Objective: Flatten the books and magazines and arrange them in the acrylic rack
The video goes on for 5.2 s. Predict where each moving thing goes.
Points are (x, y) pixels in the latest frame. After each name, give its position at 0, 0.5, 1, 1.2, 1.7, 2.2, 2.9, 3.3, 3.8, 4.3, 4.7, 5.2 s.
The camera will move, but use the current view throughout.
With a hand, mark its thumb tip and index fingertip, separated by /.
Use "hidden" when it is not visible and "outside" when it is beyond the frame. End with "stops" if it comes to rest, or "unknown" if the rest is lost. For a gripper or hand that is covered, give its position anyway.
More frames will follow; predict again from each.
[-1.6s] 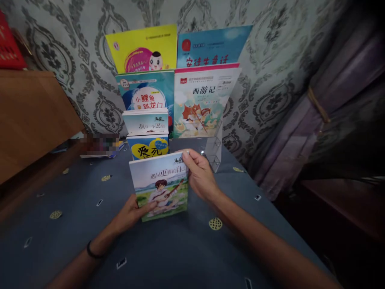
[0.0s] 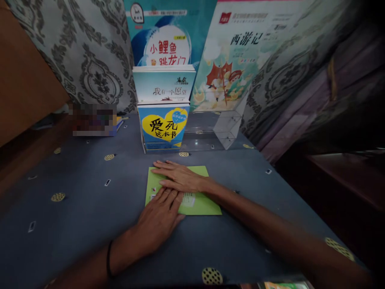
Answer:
paperback with guitar-playing boy cover and green back: (180, 191) (182, 191) (181, 191) (177, 191) (178, 190) (181, 190) (190, 176) (188, 159) (181, 171) (208, 146) (280, 50) (249, 69)
left hand: (185, 213)/(183, 192) (192, 216)/(190, 190) (171, 181)/(173, 168) (157, 176)/(161, 165) (157, 177)/(160, 166) (179, 212)/(188, 194) (160, 182)/(173, 174) (176, 165)/(175, 159) (162, 169)/(160, 159) (180, 141)/(180, 137) (256, 40)/outside (227, 50)/(253, 7)
right hand: (158, 184)/(149, 172) (191, 182)/(185, 166) (194, 178)/(185, 165) (182, 192)/(172, 179) (188, 189)/(181, 171) (200, 182)/(191, 169) (220, 169)/(201, 166) (200, 171)/(193, 168) (205, 175)/(192, 170) (237, 150)/(222, 145) (307, 63)/(294, 62) (264, 76)/(258, 70)

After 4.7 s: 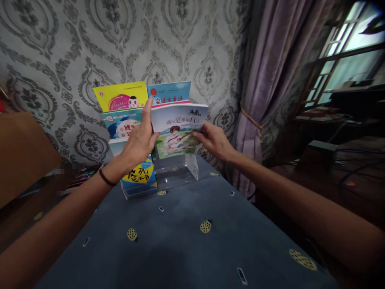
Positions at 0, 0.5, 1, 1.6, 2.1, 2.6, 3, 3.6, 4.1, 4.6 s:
paperback with guitar-playing boy cover and green back: (177, 131) (175, 134) (178, 140) (177, 149) (177, 148) (177, 148) (177, 147) (177, 147) (180, 149) (181, 151)
left hand: (162, 131)/(154, 103) (158, 130)/(163, 116) (161, 135)/(166, 125) (156, 140)/(164, 132) (156, 137)/(163, 129) (155, 138)/(162, 135) (156, 140)/(165, 130) (160, 153)/(167, 149) (160, 160)/(169, 153) (163, 179)/(167, 177)
right hand: (193, 133)/(191, 132) (187, 135)/(184, 132) (186, 140)/(184, 137) (189, 147)/(190, 146) (188, 146)/(189, 142) (189, 144)/(190, 143) (191, 143)/(194, 140) (190, 145)/(192, 146) (192, 148)/(194, 150) (193, 159)/(194, 161)

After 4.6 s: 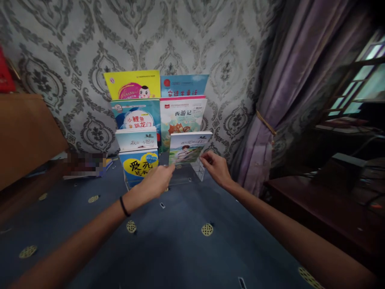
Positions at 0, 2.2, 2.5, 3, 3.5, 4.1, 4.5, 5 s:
red and black folk culture magazine: (84, 165) (79, 170) (76, 173) (59, 175) (75, 247) (73, 285) outside outside
left hand: (167, 176)/(171, 175) (82, 178)/(76, 181) (74, 178)/(71, 181) (48, 200)/(54, 189) (79, 282)/(101, 258) (98, 260)/(108, 234) (89, 286)/(103, 241) (89, 255)/(98, 243)

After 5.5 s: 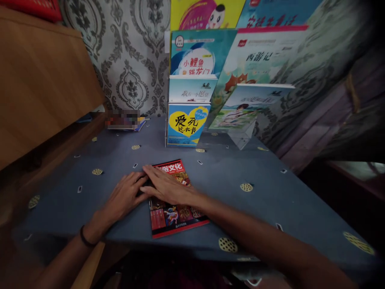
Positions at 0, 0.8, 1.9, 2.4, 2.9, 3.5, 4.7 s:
left hand: (150, 190)/(151, 177) (165, 189)/(167, 170) (158, 199)/(153, 167) (160, 205)/(150, 164) (159, 203)/(151, 167) (196, 212)/(199, 189) (138, 217)/(161, 205)
right hand: (138, 189)/(140, 168) (179, 153)/(169, 151) (163, 183)/(157, 173) (151, 192)/(141, 190) (173, 176)/(166, 167) (184, 169)/(175, 162) (169, 173)/(165, 168)

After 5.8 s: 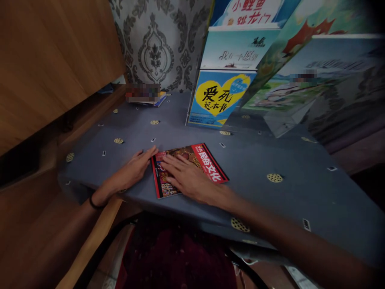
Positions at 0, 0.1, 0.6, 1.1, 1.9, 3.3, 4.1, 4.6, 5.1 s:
red and black folk culture magazine: (188, 169) (187, 169) (185, 171) (185, 171) (213, 133) (207, 167) (211, 168) (204, 167) (205, 167)
left hand: (149, 162)/(159, 147) (147, 162)/(159, 146) (157, 165)/(160, 151) (172, 177)/(166, 153) (192, 132)/(190, 134) (187, 181)/(191, 175) (223, 167)/(224, 156) (189, 151)/(191, 143) (193, 154)/(199, 148)
right hand: (167, 178)/(158, 166) (160, 191)/(148, 183) (198, 200)/(182, 183) (212, 184)/(203, 166) (230, 142)/(227, 139) (177, 159)/(169, 148) (224, 163)/(216, 146) (226, 167)/(217, 151) (256, 196)/(241, 180)

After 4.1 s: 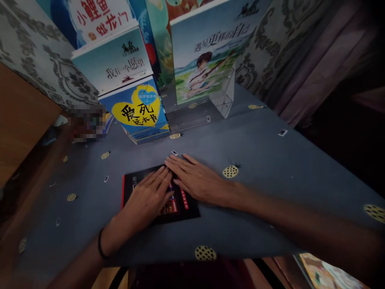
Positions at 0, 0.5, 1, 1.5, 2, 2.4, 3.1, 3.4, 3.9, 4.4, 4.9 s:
red and black folk culture magazine: (159, 195) (157, 194) (153, 199) (153, 199) (148, 201) (135, 206) (135, 196) (132, 185) (133, 185) (133, 190) (145, 168)
left hand: (170, 189)/(172, 173) (137, 183)/(140, 170) (141, 185)/(149, 172) (181, 214)/(193, 198) (136, 234)/(155, 228) (128, 237)/(137, 222) (128, 222)/(136, 211) (124, 193)/(131, 197) (130, 204)/(131, 199) (98, 210)/(113, 201) (125, 173)/(138, 169)
right hand: (173, 181)/(161, 165) (176, 185)/(163, 170) (204, 217)/(179, 208) (205, 219)/(188, 210) (196, 226)/(185, 223) (158, 242)/(160, 230) (145, 226)/(142, 213) (139, 190)/(145, 195) (137, 195)/(146, 197) (151, 191)/(156, 180) (167, 178)/(169, 173)

